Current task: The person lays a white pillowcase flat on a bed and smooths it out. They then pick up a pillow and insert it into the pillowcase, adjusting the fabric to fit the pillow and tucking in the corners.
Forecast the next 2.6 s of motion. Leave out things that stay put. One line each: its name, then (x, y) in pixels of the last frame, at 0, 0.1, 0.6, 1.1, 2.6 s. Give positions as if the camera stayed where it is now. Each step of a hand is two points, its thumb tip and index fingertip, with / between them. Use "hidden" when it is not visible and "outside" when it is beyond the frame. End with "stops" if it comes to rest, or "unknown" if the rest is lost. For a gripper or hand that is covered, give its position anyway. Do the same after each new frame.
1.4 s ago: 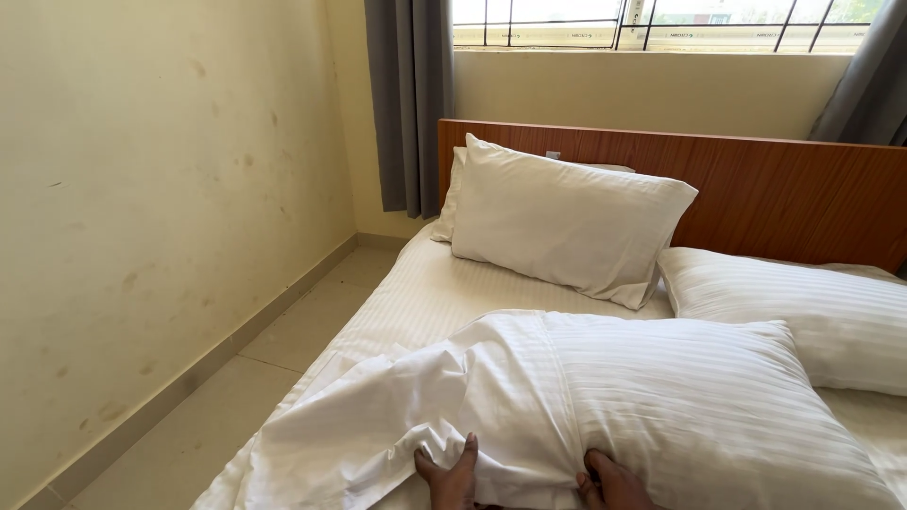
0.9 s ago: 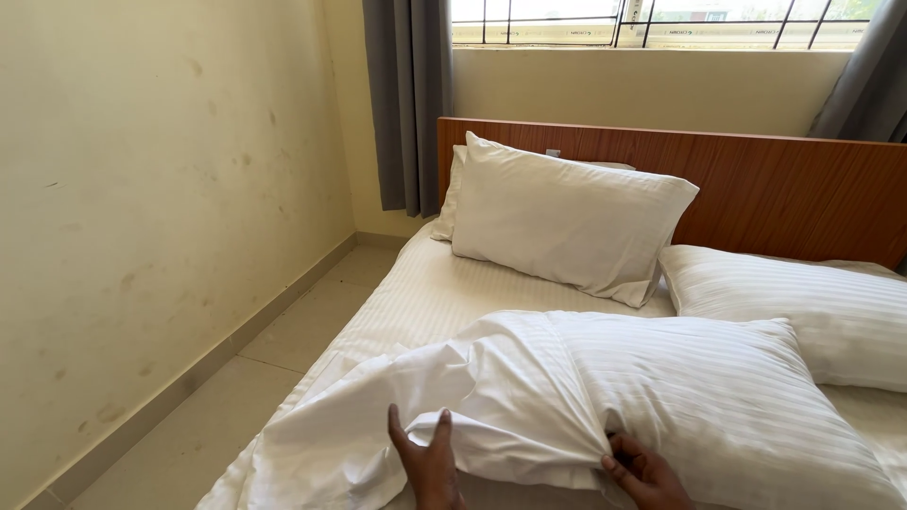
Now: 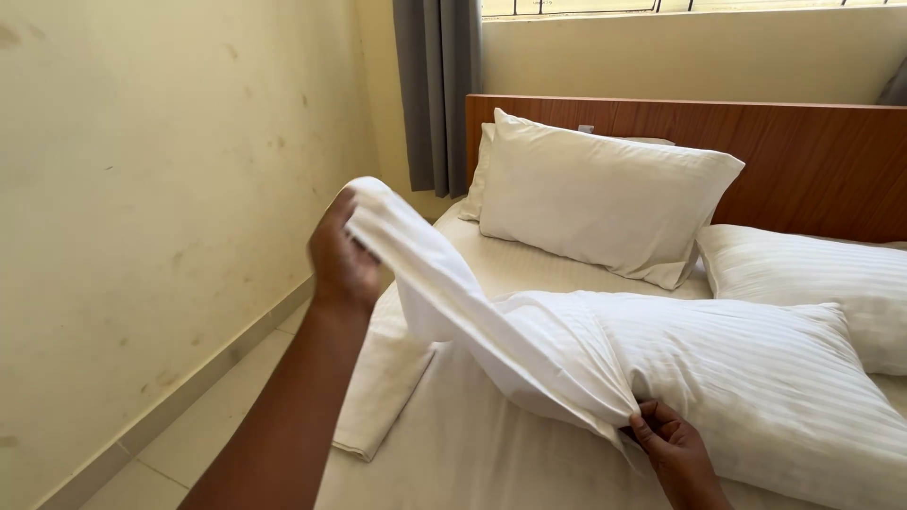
white pillowcase: (475, 319) (460, 336) (446, 400) (453, 408) (392, 392)
white striped pillow: (744, 385) (744, 385) (744, 385) (747, 395) (640, 400)
left hand: (346, 191)/(361, 185) (326, 261)/(323, 260) (346, 379)/(342, 359) (562, 490)/(557, 491) (540, 422)/(520, 373)
right hand: (635, 412)/(626, 416) (622, 416)/(615, 421) (604, 442)/(605, 441) (686, 425)/(683, 422) (903, 420)/outside

